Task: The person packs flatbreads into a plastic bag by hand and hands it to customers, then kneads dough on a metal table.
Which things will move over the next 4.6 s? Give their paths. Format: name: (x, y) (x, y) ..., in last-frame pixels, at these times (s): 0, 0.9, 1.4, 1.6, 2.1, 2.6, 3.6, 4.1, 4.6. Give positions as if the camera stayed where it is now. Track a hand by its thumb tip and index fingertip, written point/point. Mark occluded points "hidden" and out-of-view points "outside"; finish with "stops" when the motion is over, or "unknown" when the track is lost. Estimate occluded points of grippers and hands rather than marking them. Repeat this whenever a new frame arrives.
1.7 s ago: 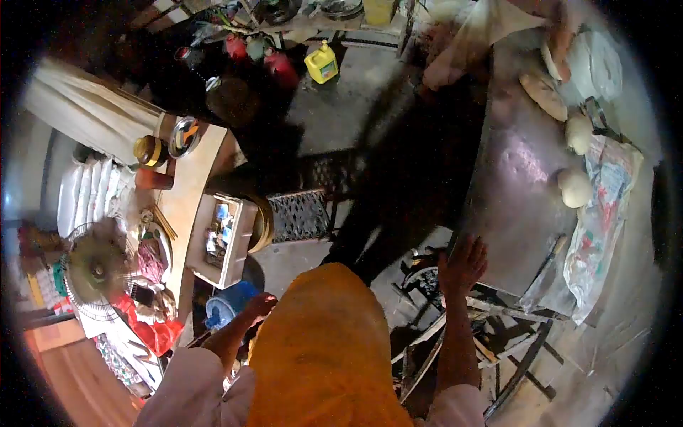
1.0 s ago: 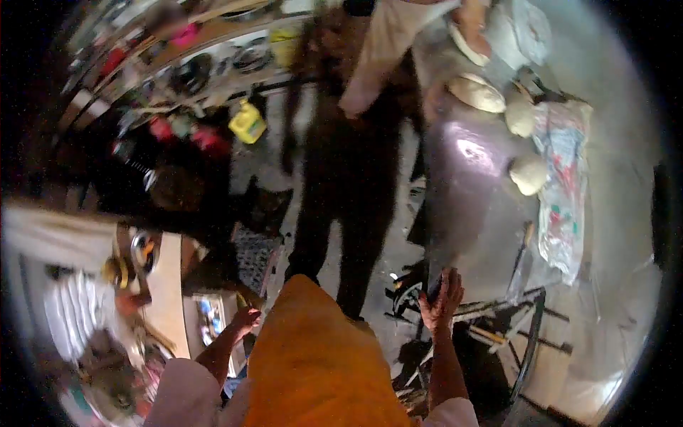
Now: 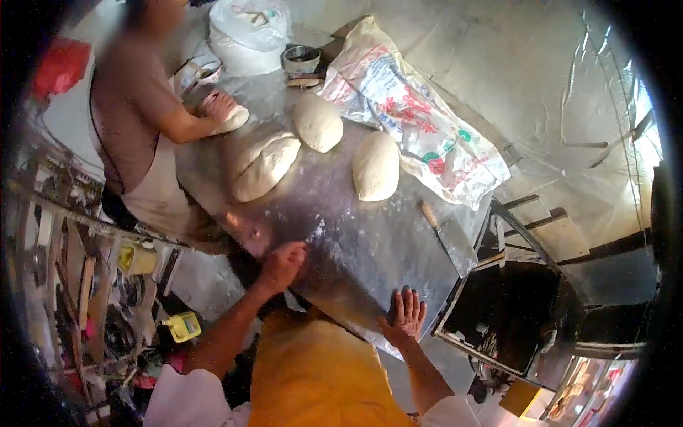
smooth oval dough loaf: (376, 165) (376, 165) (377, 171) (380, 169) (370, 127) stops
long creased dough piece: (265, 165) (265, 165) (265, 165) (265, 165) (265, 165) (282, 171) (371, 215) (360, 227) (382, 205)
left hand: (301, 256)/(303, 247) (341, 197)/(339, 185) (381, 153)/(359, 141) (386, 156)/(371, 143) (304, 132)/(300, 120) (267, 177)/(269, 163) (401, 192)/(403, 181) (363, 235)/(374, 216) (415, 175)/(409, 171)
right hand: (381, 320)/(399, 293) (426, 232)/(439, 218) (395, 201)/(407, 194) (394, 172)/(394, 176) (373, 177)/(384, 170) (395, 239)/(408, 228) (403, 183)/(410, 180) (349, 247)/(374, 220) (401, 183)/(415, 174)

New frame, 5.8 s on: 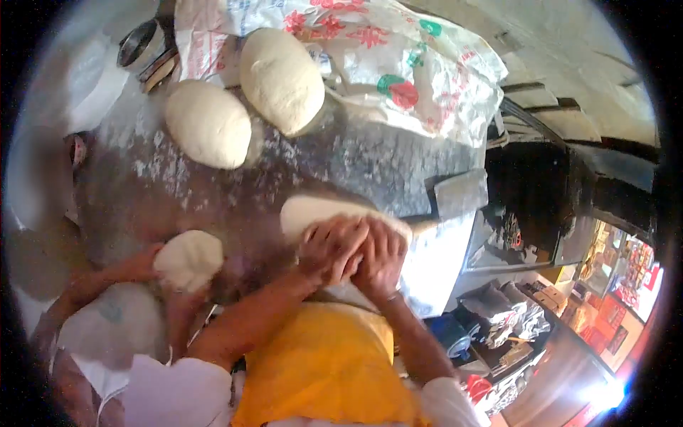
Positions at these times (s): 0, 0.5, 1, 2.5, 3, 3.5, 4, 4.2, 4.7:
smooth oval dough loaf: (282, 81) (282, 81) (282, 81) (282, 81) (282, 81) (282, 81) (275, 90) (210, 135) (220, 121)
smaller oval dough loaf: (208, 124) (208, 124) (208, 124) (203, 125) (203, 126) (196, 199) stops
long creased dough piece: (341, 226) (346, 171) (341, 195) (322, 231) stops
printed white flour sack: (352, 53) (352, 53) (352, 53) (352, 53) (352, 53) (352, 53) (352, 53) (352, 53) (321, 20)
left hand: (362, 250)/(368, 224) (392, 146)/(387, 130) (366, 223)/(372, 195) (178, 101)/(165, 95) (195, 77)/(186, 73) (173, 146)/(168, 141) (251, 84)/(229, 58) (166, 122)/(147, 110) (331, 187)/(335, 162)
right hand: (353, 246)/(366, 221) (372, 154)/(385, 131) (358, 216)/(372, 192) (341, 195)/(347, 179) (314, 136)/(320, 124) (310, 130)/(322, 114) (303, 116)/(312, 104) (333, 134)/(331, 125) (404, 58)/(418, 51)

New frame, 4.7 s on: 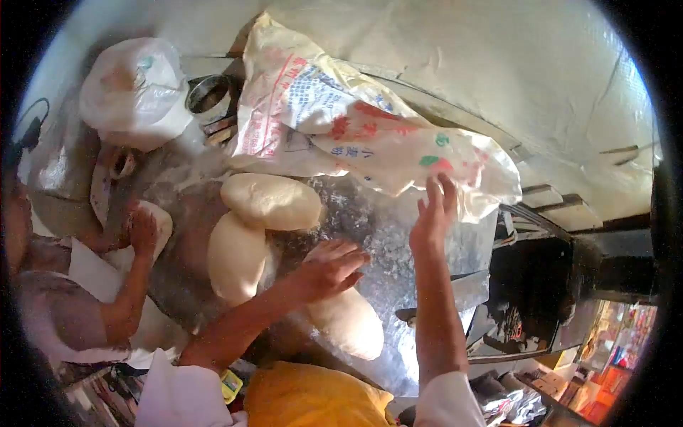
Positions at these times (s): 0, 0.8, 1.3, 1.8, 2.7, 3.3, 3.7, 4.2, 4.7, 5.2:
long creased dough piece: (346, 317) (346, 317) (346, 317) (336, 304) (406, 276) (409, 268) (402, 268) (399, 267) (368, 317) hidden
large rough dough lump: hidden (418, 155) (408, 204) (402, 257) (402, 257) (401, 257) (396, 258) (394, 257) (365, 303) (366, 305)
cleaver with wooden handle: (465, 292) (465, 292) (465, 292) (465, 292) (465, 292) (465, 254) (468, 238) stops
printed white flour sack: (368, 130) (245, 87) (304, 130) stops
left hand: (357, 277)/(364, 258) (261, 126)/(264, 112) (326, 249)/(334, 223) (333, 318)/(317, 296) (416, 273)/(399, 249) (410, 295)/(381, 251) (402, 308)/(383, 267) (397, 302)/(383, 266) (350, 362)/(346, 329) (383, 324)/(387, 302)
right hand: (430, 181)/(441, 173) (444, 194)/(464, 162) (404, 249)/(421, 234) (361, 345)/(366, 337) (422, 318)/(421, 311) (446, 285)/(466, 272) (424, 295)/(431, 285) (416, 294)/(420, 286) (384, 342)/(392, 334) (354, 334)/(374, 306)

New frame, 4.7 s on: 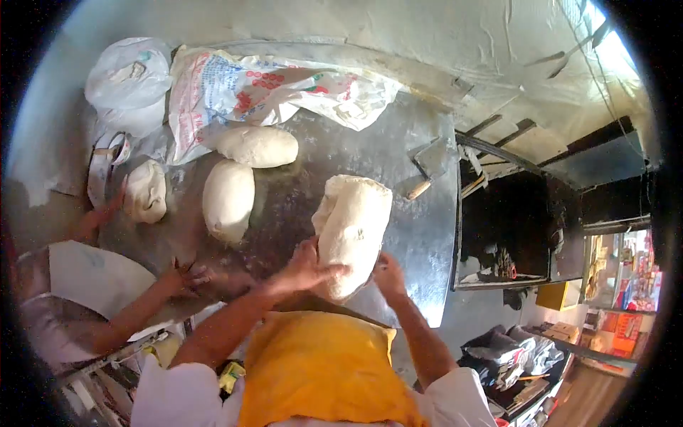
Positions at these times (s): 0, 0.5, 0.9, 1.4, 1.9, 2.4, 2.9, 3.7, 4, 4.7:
left hand: (341, 262)/(333, 235) (367, 234)/(367, 214) (368, 209)/(371, 189) (363, 238)/(367, 218) (353, 257)/(356, 240) (371, 211)/(375, 202) (380, 184)/(383, 184) (355, 264)/(353, 256) (356, 229)/(351, 217) (391, 210)/(388, 207)
right hand: (374, 261)/(380, 255) (338, 225)/(351, 200) (342, 203)/(348, 184) (348, 237)/(347, 218) (334, 262)/(330, 242) (357, 186)/(355, 170) (372, 159)/(370, 155) (325, 250)/(327, 237) (324, 205)/(326, 195) (386, 183)/(385, 179)

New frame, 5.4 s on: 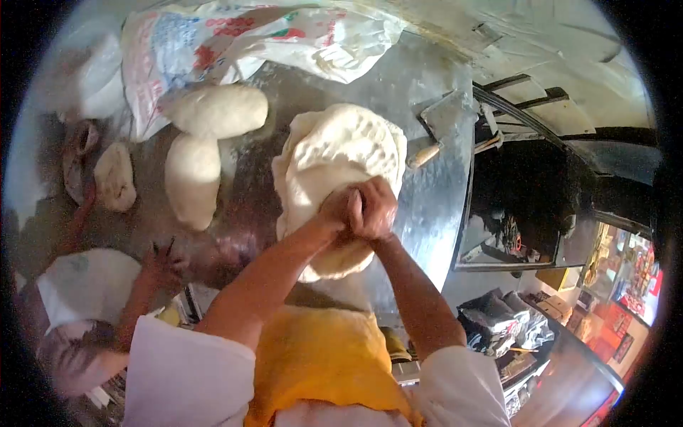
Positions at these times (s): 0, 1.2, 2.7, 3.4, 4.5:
large rough dough lump: (337, 189) (336, 170) (337, 178) (331, 176) (338, 163)
left hand: (362, 224)/(367, 213) (350, 137)/(344, 123) (345, 253)/(342, 252) (318, 212)/(312, 202) (382, 159)/(379, 157)
right hand: (353, 199)/(354, 192) (320, 103)/(325, 101) (323, 241)/(324, 230) (289, 198)/(292, 189) (376, 123)/(372, 119)

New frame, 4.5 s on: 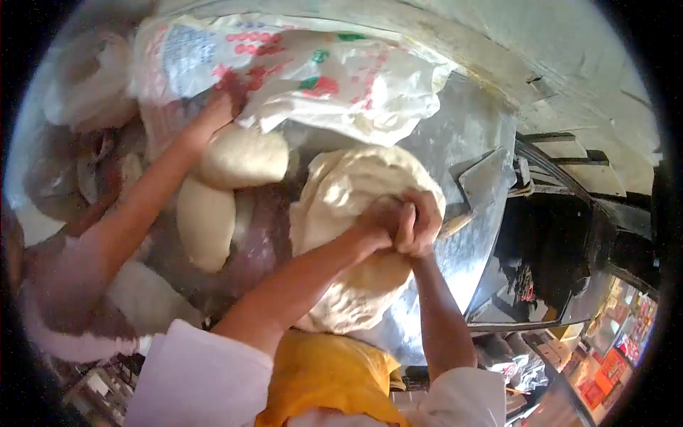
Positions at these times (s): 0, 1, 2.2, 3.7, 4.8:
large rough dough lump: (361, 235) (357, 247) (365, 235) (358, 238) outside
left hand: (408, 230)/(405, 226) (361, 310)/(357, 289) (382, 239)/(381, 231) (370, 159)/(358, 134) (349, 424)/outside
right hand: (409, 205)/(405, 195) (339, 294)/(341, 285) (375, 218)/(375, 206) (394, 176)/(423, 155) (360, 425)/outside

